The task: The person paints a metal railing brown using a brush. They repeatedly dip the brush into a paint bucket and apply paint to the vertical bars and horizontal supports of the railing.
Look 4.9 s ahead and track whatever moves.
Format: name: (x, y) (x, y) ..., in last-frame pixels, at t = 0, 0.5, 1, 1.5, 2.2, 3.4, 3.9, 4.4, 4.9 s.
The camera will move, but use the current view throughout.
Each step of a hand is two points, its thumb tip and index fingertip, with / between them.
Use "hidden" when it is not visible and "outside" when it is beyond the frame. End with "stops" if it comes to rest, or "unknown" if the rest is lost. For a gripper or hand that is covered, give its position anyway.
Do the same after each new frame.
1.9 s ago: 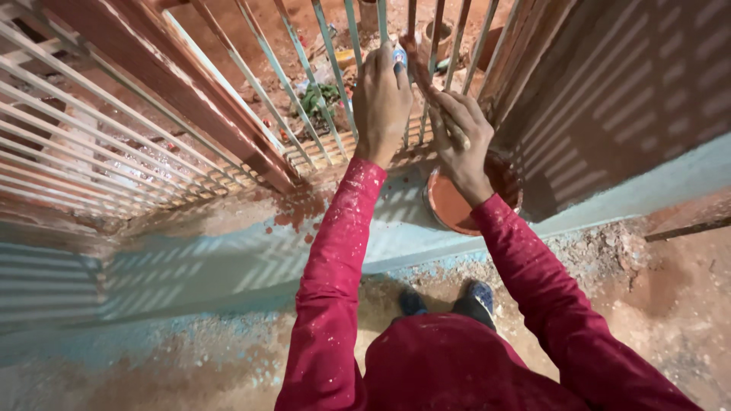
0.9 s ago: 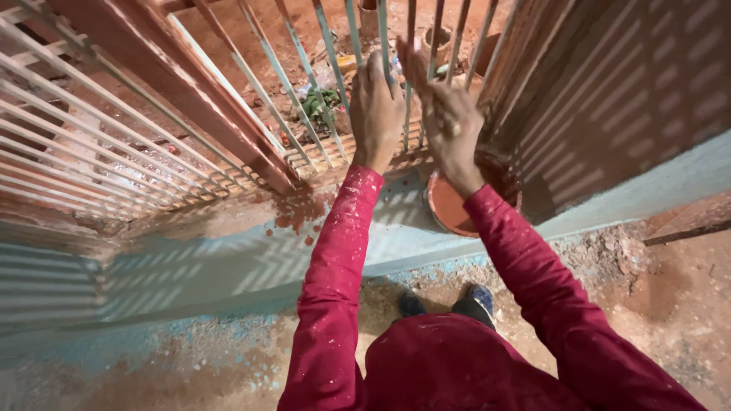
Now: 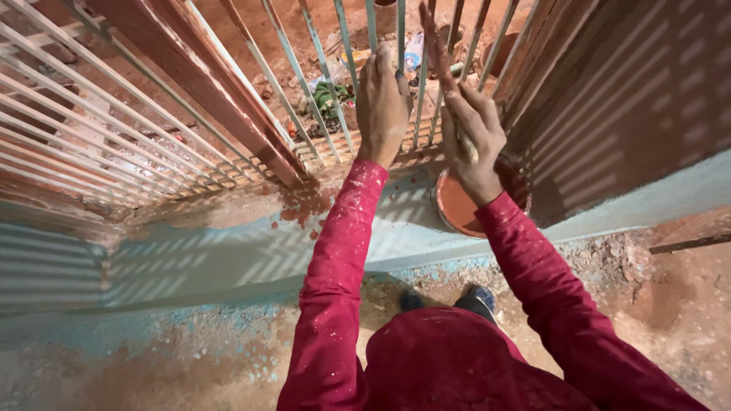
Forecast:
paintbrush coated in brown paint: (447, 80) (453, 99) (420, 102) (432, 96) (417, 89) (421, 97) (429, 88) (467, 44) (427, 97)
left hand: (399, 73)/(378, 45) (404, 68)/(387, 43) (394, 75)/(379, 46) (389, 76)/(375, 44) (378, 72)/(361, 44) (381, 69)/(366, 41) (373, 77)/(355, 51) (372, 83)/(353, 52) (379, 78)/(361, 52)
right hand: (448, 110)/(454, 95) (459, 115)/(463, 104) (422, 122)/(427, 108) (431, 117)/(435, 101) (417, 115)/(412, 94) (425, 111)/(428, 96) (432, 102)/(430, 92) (460, 67)/(461, 57) (428, 116)/(420, 103)

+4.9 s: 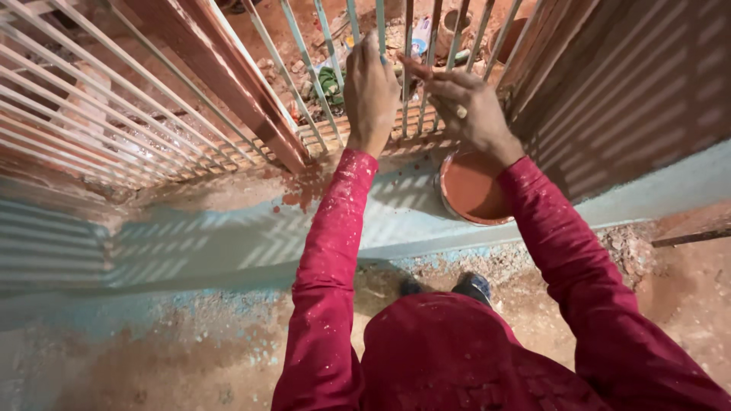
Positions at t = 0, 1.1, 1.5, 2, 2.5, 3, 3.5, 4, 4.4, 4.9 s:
paintbrush coated in brown paint: (433, 80) (439, 75) (450, 65) (454, 54) (457, 42) (440, 20) (431, 21) (431, 54) stops
left hand: (384, 61)/(367, 33) (379, 67)/(364, 41) (378, 64)/(361, 37) (382, 63)/(365, 35) (377, 71)/(360, 39) (368, 68)/(352, 37) (359, 54)/(339, 22) (369, 51)/(353, 24) stops
right hand: (434, 101)/(426, 87) (443, 91)/(445, 76) (454, 90)/(457, 72) (462, 77)/(465, 59) (461, 66)/(464, 49) (451, 40)/(451, 25) (439, 39)/(439, 27) (439, 67)/(438, 56) (436, 64)/(434, 54) (441, 74)/(440, 62)

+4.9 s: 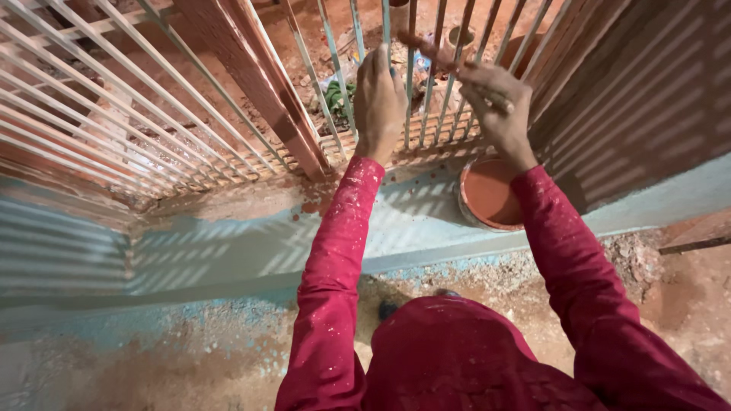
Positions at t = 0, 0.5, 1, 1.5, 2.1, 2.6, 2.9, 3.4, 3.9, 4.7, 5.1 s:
paintbrush coated in brown paint: (453, 67) (455, 50) (454, 48) (448, 63) (450, 64) (455, 63) (439, 101) (433, 52) (437, 42) (427, 83) (437, 58)
left hand: (393, 67)/(379, 40) (394, 71)/(379, 39) (387, 71)/(379, 33) (380, 75)/(373, 38) (379, 81)/(360, 54) (389, 74)/(375, 45) (388, 82)/(374, 52) (375, 69)/(358, 32) (365, 70)/(352, 36) (376, 63)/(360, 35) (377, 63)/(362, 32)
right hand: (463, 86)/(463, 75) (461, 61)/(461, 49) (461, 62)/(461, 52) (456, 88)/(460, 73) (456, 93)/(458, 79) (462, 89)/(465, 73) (441, 121)/(442, 106) (431, 74)/(433, 59) (440, 67)/(444, 50) (433, 97)/(435, 82) (449, 74)/(451, 63)

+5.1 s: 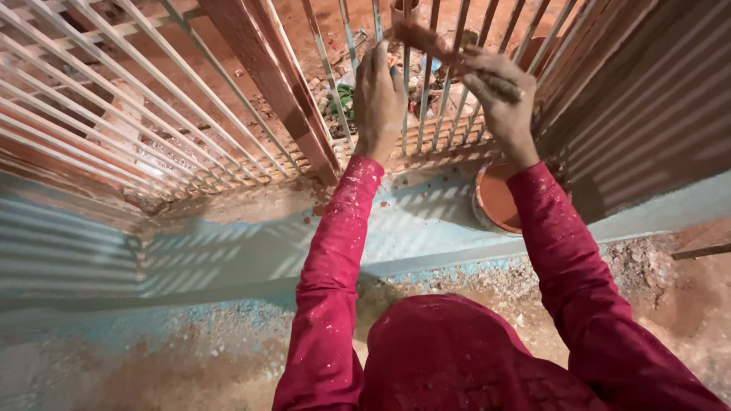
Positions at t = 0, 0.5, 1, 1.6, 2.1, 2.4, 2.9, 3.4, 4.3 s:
paintbrush coated in brown paint: (455, 60) (450, 52) (434, 61) (422, 70) (421, 91) (428, 62) (433, 49) (406, 89) (408, 55)
left hand: (393, 65)/(378, 35) (384, 74)/(367, 44) (373, 81)/(361, 49) (366, 80)/(350, 55) (369, 81)/(351, 56) (368, 87)/(353, 59) (364, 89)/(346, 61) (358, 87)/(338, 61) (355, 88)/(338, 59)
right hand: (467, 76)/(469, 65) (459, 78)/(461, 67) (445, 81)/(446, 68) (431, 91)/(431, 84) (426, 106)/(425, 94) (434, 83)/(435, 74) (437, 72)/(438, 62) (410, 95)/(410, 88) (411, 70)/(415, 55)

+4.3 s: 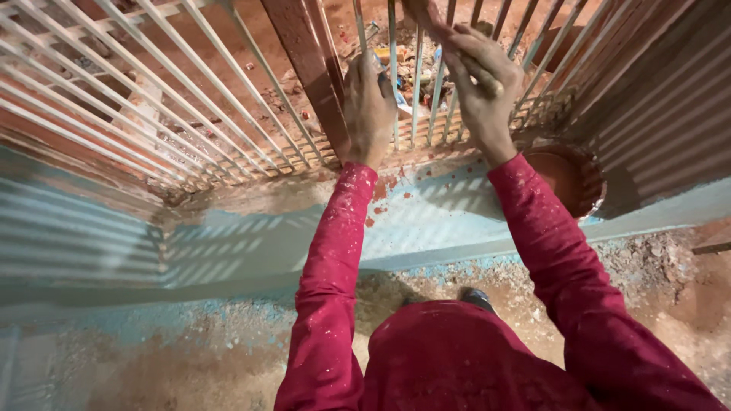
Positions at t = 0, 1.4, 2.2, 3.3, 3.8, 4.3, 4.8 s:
paintbrush coated in brown paint: (447, 39) (437, 59) (425, 99) (403, 87) (405, 62) (402, 115) (402, 114)
left hand: (384, 76)/(367, 46) (382, 85)/(365, 47) (381, 79)/(362, 53) (371, 87)/(348, 59) (372, 96)/(350, 62) (367, 92)/(347, 63) (369, 92)/(352, 67)
right hand: (449, 55)/(454, 39) (443, 82)/(446, 70) (426, 107)/(426, 99) (405, 111)/(397, 99) (408, 87)/(406, 75) (404, 137)/(400, 125) (403, 134)/(399, 121)

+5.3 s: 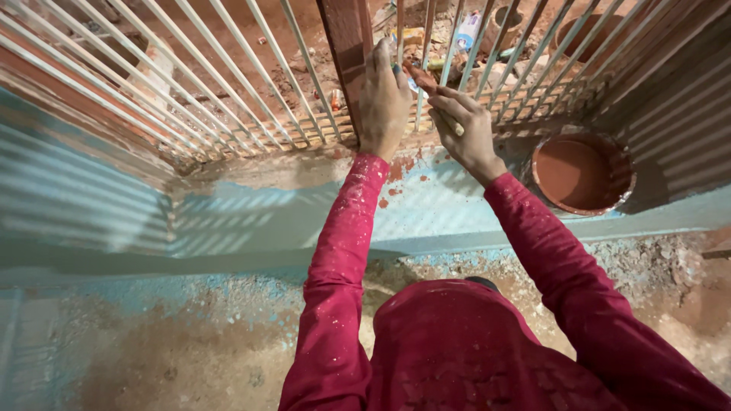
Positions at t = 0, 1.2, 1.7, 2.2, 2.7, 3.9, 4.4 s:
paintbrush coated in brown paint: (433, 94) (412, 107) (413, 94) (443, 94) (410, 108) (397, 132) (429, 116)
left hand: (401, 66)/(380, 34) (388, 69)/(370, 40) (382, 78)/(370, 48) (382, 90)/(368, 64) (375, 105)/(362, 85) (379, 132)/(369, 108) (388, 124)/(376, 102)
right hand: (434, 112)/(432, 100) (408, 118)/(410, 107) (411, 111)/(413, 99) (442, 110)/(446, 96) (414, 126)/(416, 113) (398, 148)/(400, 136) (427, 141)/(426, 133)

